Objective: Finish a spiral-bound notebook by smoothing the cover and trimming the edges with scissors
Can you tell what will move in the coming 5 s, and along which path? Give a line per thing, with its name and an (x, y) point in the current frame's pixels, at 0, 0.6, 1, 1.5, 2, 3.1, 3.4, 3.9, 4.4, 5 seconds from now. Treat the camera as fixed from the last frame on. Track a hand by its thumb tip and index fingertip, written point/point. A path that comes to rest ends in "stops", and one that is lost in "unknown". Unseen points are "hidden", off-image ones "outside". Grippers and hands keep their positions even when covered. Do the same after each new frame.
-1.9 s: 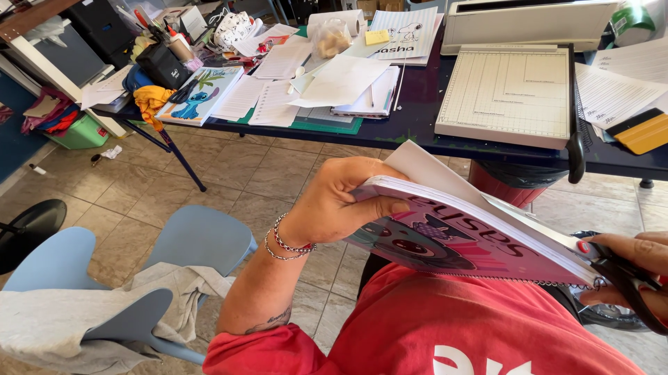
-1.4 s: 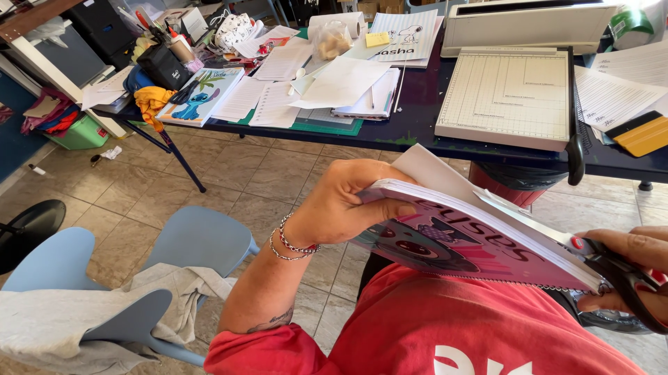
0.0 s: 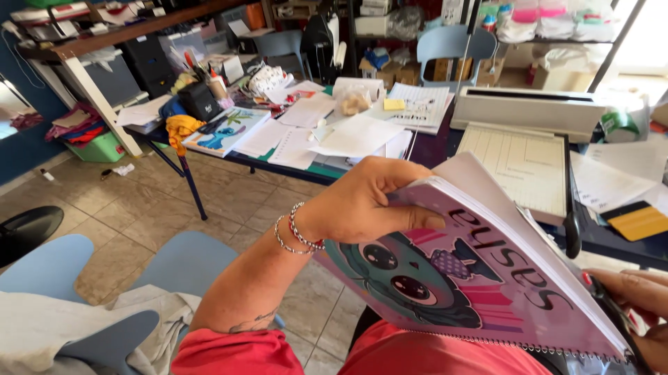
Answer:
purple Sasha spiral notebook: (464, 266) (461, 255) (473, 266) (495, 272) (497, 265) (497, 266) (495, 267) (493, 267) (495, 267) (490, 266)
black and red scissors: (590, 283) (585, 261) (579, 277) (577, 276) (570, 277) (566, 276) (563, 274) (560, 273) (560, 272) (555, 257)
left hand: (438, 227)/(455, 202) (455, 213)/(463, 197) (480, 216)/(494, 198) (509, 223)/(506, 212) (510, 218)/(513, 206) (510, 224)/(512, 213) (510, 229)/(516, 217) (509, 228)/(512, 219) (511, 229)/(514, 218) (507, 230)/(506, 222)
right hand: (589, 320)/(594, 269) (575, 322)/(546, 287) (551, 315)/(538, 278) (558, 320)/(536, 270) (550, 314)/(535, 271) (548, 305)/(537, 265) (549, 298)/(537, 260) (544, 302)/(533, 264) (544, 301)/(538, 260) (547, 287)/(543, 252)

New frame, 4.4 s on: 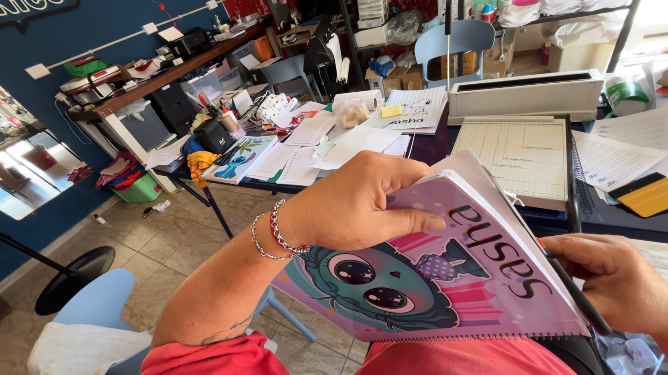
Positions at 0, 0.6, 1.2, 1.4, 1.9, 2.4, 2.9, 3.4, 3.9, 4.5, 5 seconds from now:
purple Sasha spiral notebook: (433, 262) (430, 262) (436, 267) (451, 272) (453, 273) (457, 278) (453, 276) (437, 273) (445, 275) (442, 278) (442, 280)
black and red scissors: (551, 260) (544, 246) (639, 162) (582, 157) (622, 135) (643, 111) (530, 222) (600, 211) (562, 213) (576, 224) (578, 226)
left hand: (441, 226)/(448, 215) (439, 228)/(442, 220) (441, 236)/(449, 226) (457, 244)/(470, 231) (458, 248)/(473, 233) (460, 254)/(476, 240) (456, 253)/(460, 247) (447, 245)/(457, 234) (446, 232)/(441, 219) (458, 236)/(469, 220) (458, 238)/(463, 224)
right hand: (538, 292)/(529, 250) (539, 277)/(532, 242) (549, 218)/(565, 171) (519, 231)/(528, 187) (547, 208)/(559, 168) (551, 165)/(585, 137) (526, 270)/(510, 215) (617, 282)/(570, 245) (554, 281)/(535, 230) (546, 272)/(549, 234) (554, 269)/(554, 235)

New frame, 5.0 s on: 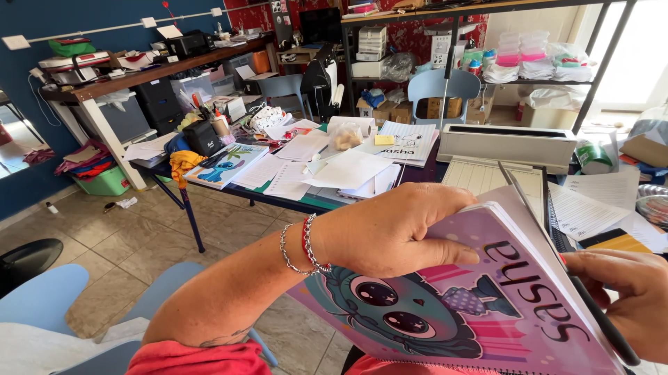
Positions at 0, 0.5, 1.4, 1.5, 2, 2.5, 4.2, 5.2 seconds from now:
purple Sasha spiral notebook: (454, 297) (453, 298) (445, 296) (442, 301) (432, 307) (421, 309) (416, 306) (384, 205)
black and red scissors: (566, 262) (568, 264) (594, 259) (572, 273) (559, 271) (578, 268) hidden outside
left hand: (474, 257)/(476, 245) (476, 260)/(472, 246) (458, 267)/(469, 248) (455, 274)/(461, 259) (450, 280)/(461, 262) (447, 279)/(459, 260) (442, 296)/(437, 278) (389, 165)/(381, 147)
right hand: (542, 301)/(543, 268) (547, 302)/(551, 270) (596, 333)/(560, 256) (561, 341)/(552, 262) (555, 342)/(546, 274) (570, 337)/(585, 262) unknown

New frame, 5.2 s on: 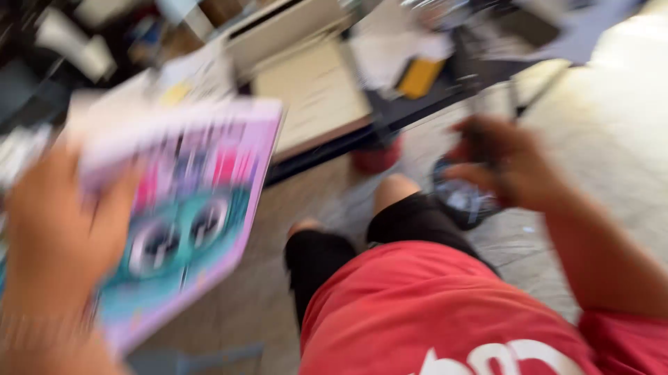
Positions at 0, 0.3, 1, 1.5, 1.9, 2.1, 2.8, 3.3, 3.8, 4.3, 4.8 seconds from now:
purple Sasha spiral notebook: (177, 214) (195, 122) (293, 137) (292, 140) (293, 138) (293, 139) (295, 143) stops
black and red scissors: (480, 130) (464, 120) (407, 208) (397, 197) stops
left hand: (135, 167)/(101, 153) (81, 114)/(78, 103) (359, 170)/(354, 146) (350, 165)/(358, 150) (353, 165)/(360, 147) (353, 168)/(361, 150) (356, 170)/(363, 151) stops
right hand: (454, 176)/(456, 133) (445, 167)/(442, 142) (404, 241)/(401, 232) (391, 227)/(391, 222) (394, 228)/(396, 224) stops

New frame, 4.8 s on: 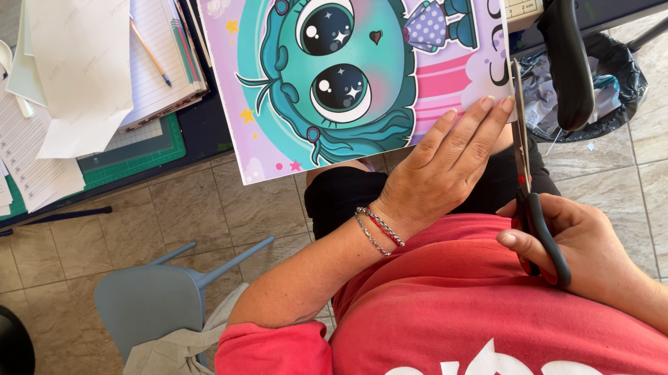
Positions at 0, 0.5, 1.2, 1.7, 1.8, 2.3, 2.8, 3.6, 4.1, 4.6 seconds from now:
purple Sasha spiral notebook: (359, 71) (359, 69) (355, 65) (363, 78) (360, 70) (354, 54) (174, 69) outside outside outside
black and red scissors: (523, 180) (525, 182) outside hidden hidden hidden hidden hidden hidden hidden
left hand: (486, 153)/(509, 114) (498, 149)/(509, 111) (372, 134)/(389, 124) (382, 150)/(385, 130) (381, 146)/(387, 129) (279, 159)/(263, 129) (169, 134)/(96, 108) outside outside outside
right hand: (501, 236)/(502, 220) (504, 245)/(505, 215) outside (481, 91)/(479, 4) (458, 136)/(442, 57) (425, 121)/(387, 86) unknown

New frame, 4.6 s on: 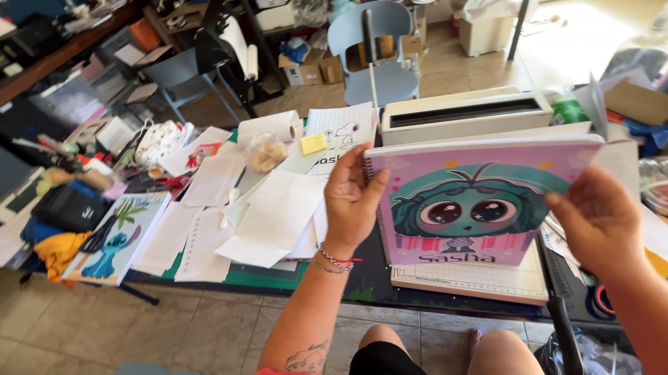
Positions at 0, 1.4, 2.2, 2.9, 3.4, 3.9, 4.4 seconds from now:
purple Sasha spiral notebook: (472, 206) (472, 207) (474, 207) (453, 208) (446, 201) (451, 205) (450, 237)
left hand: (384, 175)/(367, 145) (378, 162)/(385, 148) (382, 163)/(385, 149) (399, 227)/(398, 218) (385, 221)/(382, 209) (383, 227)/(384, 221) (382, 237)/(383, 233)
right hand: (551, 199)/(560, 168) (545, 165)/(556, 126) (544, 167)/(586, 111) (541, 167)/(534, 155) (506, 200)/(524, 155) (512, 195)/(491, 184) (511, 207)/(493, 193)

